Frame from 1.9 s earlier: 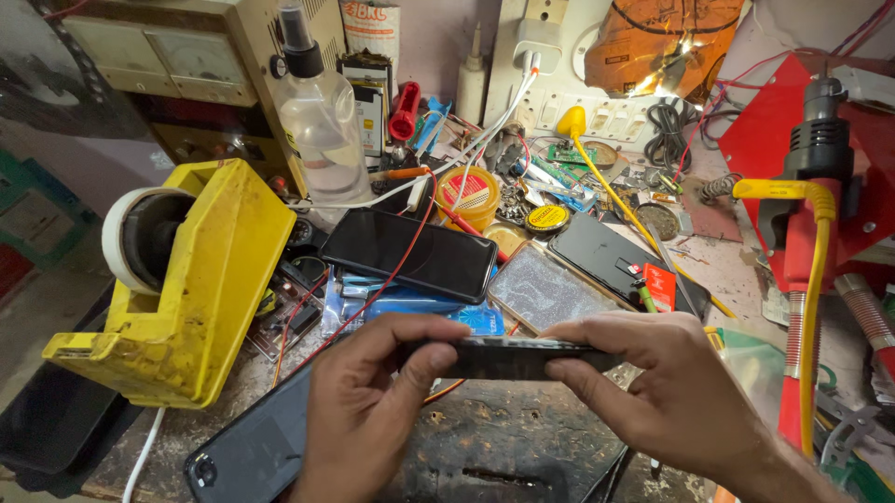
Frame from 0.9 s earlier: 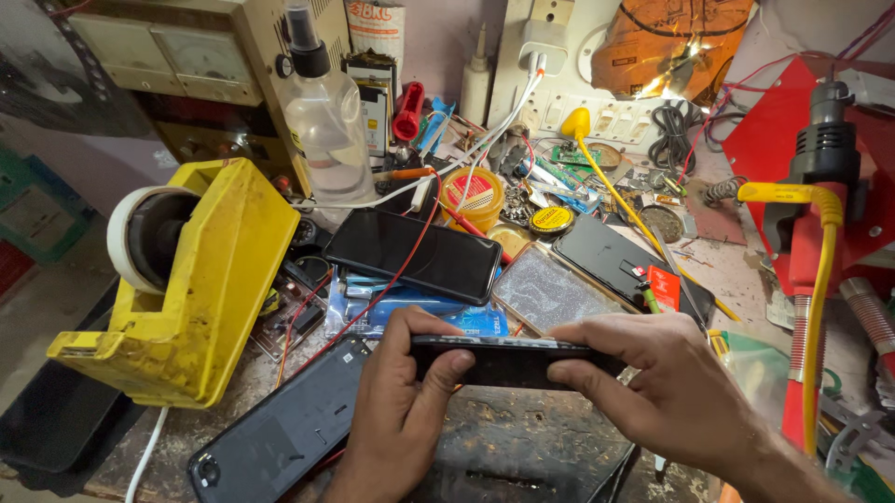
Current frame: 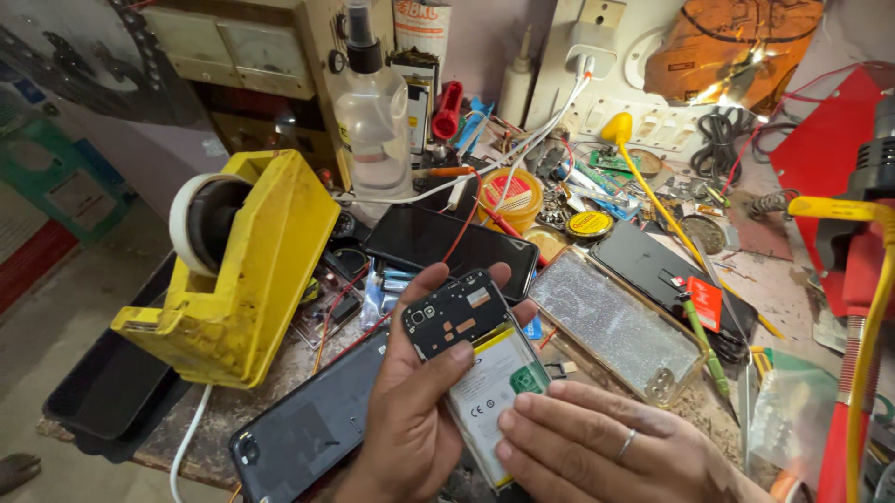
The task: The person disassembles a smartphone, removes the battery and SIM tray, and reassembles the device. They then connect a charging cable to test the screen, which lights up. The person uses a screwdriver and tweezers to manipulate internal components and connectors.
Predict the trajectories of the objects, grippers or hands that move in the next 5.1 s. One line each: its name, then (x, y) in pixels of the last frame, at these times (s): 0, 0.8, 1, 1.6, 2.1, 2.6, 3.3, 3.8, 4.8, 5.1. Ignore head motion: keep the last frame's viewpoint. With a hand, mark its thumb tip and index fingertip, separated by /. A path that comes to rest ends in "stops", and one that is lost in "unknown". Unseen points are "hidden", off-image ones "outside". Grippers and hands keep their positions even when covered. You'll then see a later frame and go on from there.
smartphone with exposed battery: (482, 374) (483, 382) (486, 382) (509, 352) (525, 318) (399, 380) (290, 439) (297, 439) (135, 502) (202, 491)
black glossy smartphone: (450, 249) (450, 249) (450, 249) (450, 249) (450, 249) (450, 249) (432, 254) (428, 251) (410, 256) (410, 256)
left hand: (465, 348)/(445, 265) (491, 341)/(456, 298) (500, 339)/(467, 303) (434, 329)/(421, 239) (451, 321)/(428, 273) (357, 392)/(358, 372) (249, 459)/(252, 415) (261, 459)/(268, 418) (259, 477)/(263, 424) (302, 466)/(301, 418)
right hand: (542, 456)/(505, 438) (539, 461)/(515, 446) (540, 463)/(518, 447) (573, 404)/(574, 368) (578, 372)/(558, 334) (581, 444)/(541, 395) (509, 314)/(500, 256) (511, 299)/(502, 261) (547, 190)/(524, 139) (610, 396)/(600, 363)

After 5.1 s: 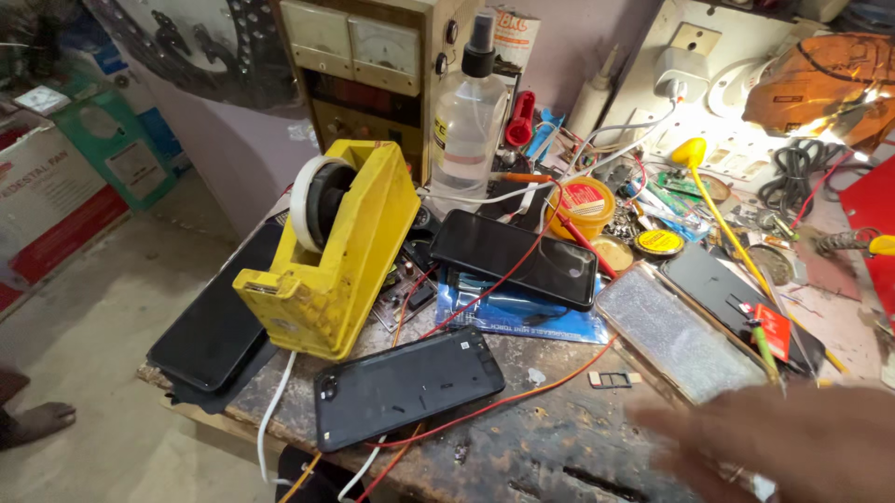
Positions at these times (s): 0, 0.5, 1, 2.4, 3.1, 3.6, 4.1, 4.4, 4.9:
smartphone with exposed battery: (249, 456) (339, 452) (418, 449) (574, 315) (557, 319) (557, 328) (548, 327) (544, 326) (535, 337)
white charging cable: (268, 412) (266, 416) (489, 486) (605, 439) (577, 472) (570, 495) (549, 501) (646, 416) (628, 431)
left hand: (343, 445)/(342, 399) (418, 456)/(421, 409) (450, 443)/(453, 397) (544, 299)/(545, 271) (532, 313)/(525, 269) (534, 322)/(523, 278) (521, 319)/(517, 285) (524, 319)/(514, 281) (531, 343)/(500, 287)
right hand: (654, 416)/(646, 381) (609, 463)/(613, 449) (583, 453)/(577, 449) (677, 429)/(661, 476) (659, 426)/(666, 493) (644, 416)/(660, 434) (633, 431)/(690, 458) (625, 432)/(675, 458) (613, 450)/(654, 466)

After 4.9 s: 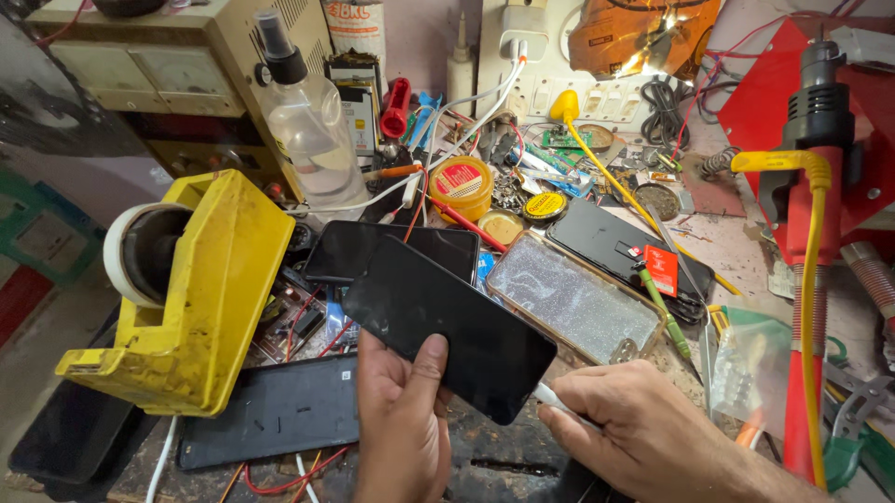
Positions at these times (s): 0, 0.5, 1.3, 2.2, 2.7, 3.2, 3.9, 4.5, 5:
smartphone with exposed battery: (449, 328) (498, 348) (503, 354) (512, 348) (529, 383) (562, 441) (543, 431) (549, 441) (570, 427)
white charging cable: (552, 398) (151, 478) stops
metal tweezers: (593, 489) hidden hidden hidden hidden hidden (670, 475) (691, 408) (628, 325)
left hand: (442, 336)/(408, 286) (467, 345)/(471, 309) (463, 347)/(476, 331) (466, 365)/(481, 319) (480, 358)/(461, 325) (511, 424)/(509, 407) (488, 425)/(479, 408) (489, 427)/(482, 412) (519, 423)/(516, 382)
right hand: (547, 419)/(588, 423) (561, 397)/(525, 373) (560, 397)/(530, 374) (566, 386)/(540, 369) (586, 420)/(575, 374) (655, 463)/(613, 426) (704, 467)/(681, 452) (709, 398)/(696, 377) (667, 337)/(649, 289)

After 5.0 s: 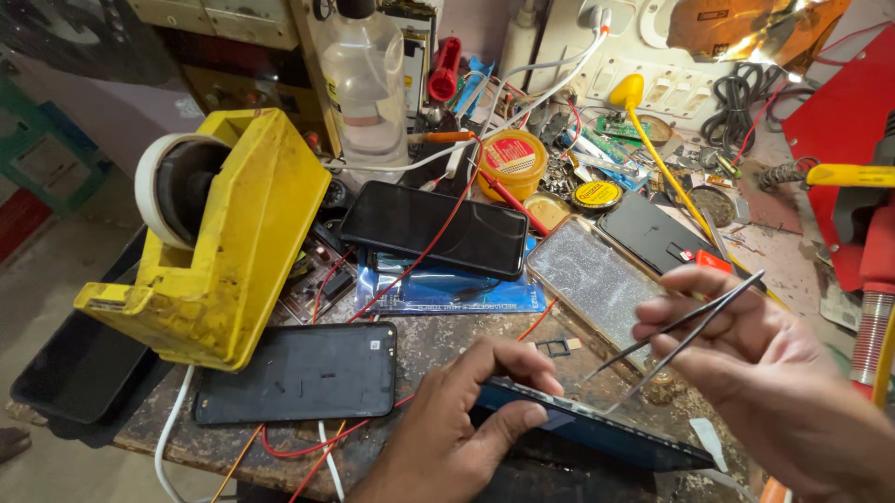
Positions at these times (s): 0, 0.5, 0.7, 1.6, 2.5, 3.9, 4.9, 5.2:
smartphone with exposed battery: (594, 426) (596, 426) (598, 427) (597, 434) (595, 438) (597, 441) stops
metal tweezers: (681, 331) (664, 317) (651, 316) (632, 329) (630, 335) (631, 338) (648, 338) (645, 336)
left hand: (540, 415)/(541, 373) (541, 401)/(544, 391) (540, 400)/(544, 393) (544, 404)/(543, 395) (547, 407)/(543, 397) (545, 411)/(544, 399) (545, 425)/(526, 382) (547, 419)/(526, 379)
right hand: (698, 347)/(684, 296) (668, 338)/(648, 311) (653, 332)/(633, 313) (636, 334)/(619, 324) (637, 341)/(621, 331) (634, 342)/(621, 333) (637, 378)/(629, 330) (630, 376)/(624, 329)

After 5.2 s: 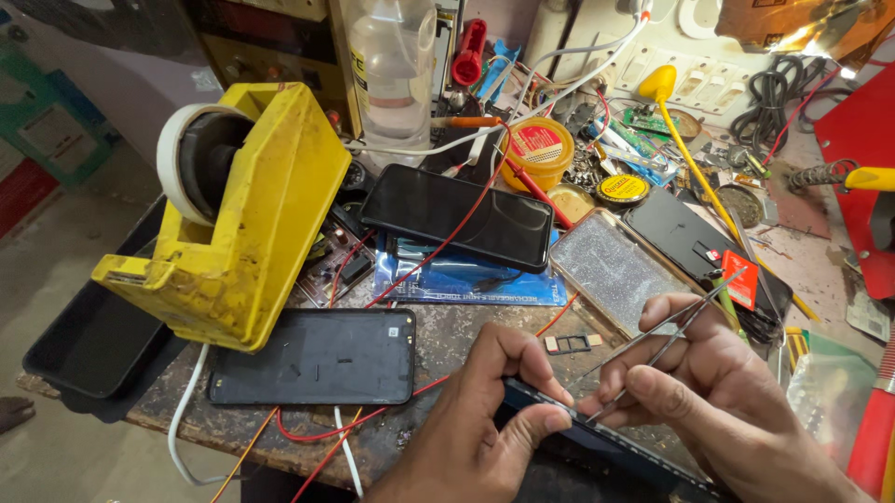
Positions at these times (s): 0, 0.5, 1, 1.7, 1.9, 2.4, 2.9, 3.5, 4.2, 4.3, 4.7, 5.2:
smartphone with exposed battery: (608, 444) (609, 447) (609, 450) (609, 450) (608, 451) (600, 451) (597, 452) stops
metal tweezers: (661, 335) (648, 337) (650, 338) (651, 339) (650, 339) (736, 388) (643, 466) stops
right hand: (645, 375)/(640, 327) (639, 374)/(623, 324) (638, 376)/(623, 327) (639, 375)/(622, 328) (639, 381)/(625, 332) (665, 431)/(697, 396) (658, 494)/(634, 460) outside/(637, 471) (648, 496)/(634, 467) (659, 501)/(658, 481) outside/(663, 502) (649, 499)/(660, 487)

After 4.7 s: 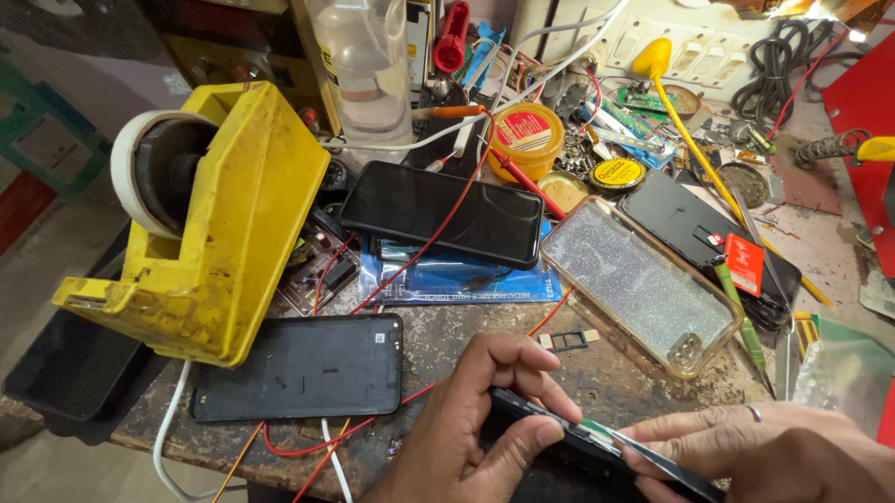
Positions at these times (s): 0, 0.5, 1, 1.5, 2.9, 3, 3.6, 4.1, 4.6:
metal tweezers: (654, 460) (655, 458) (684, 453) (684, 454) (738, 434) (737, 434) (733, 454) stops
right hand: (659, 502)/(670, 495) (657, 491)/(667, 479) (685, 484)/(738, 462) (677, 483)/(735, 458) (673, 450)/(733, 416) (675, 455)/(736, 420) (677, 458)/(745, 442) (673, 463)/(739, 445) (666, 461)/(731, 438)

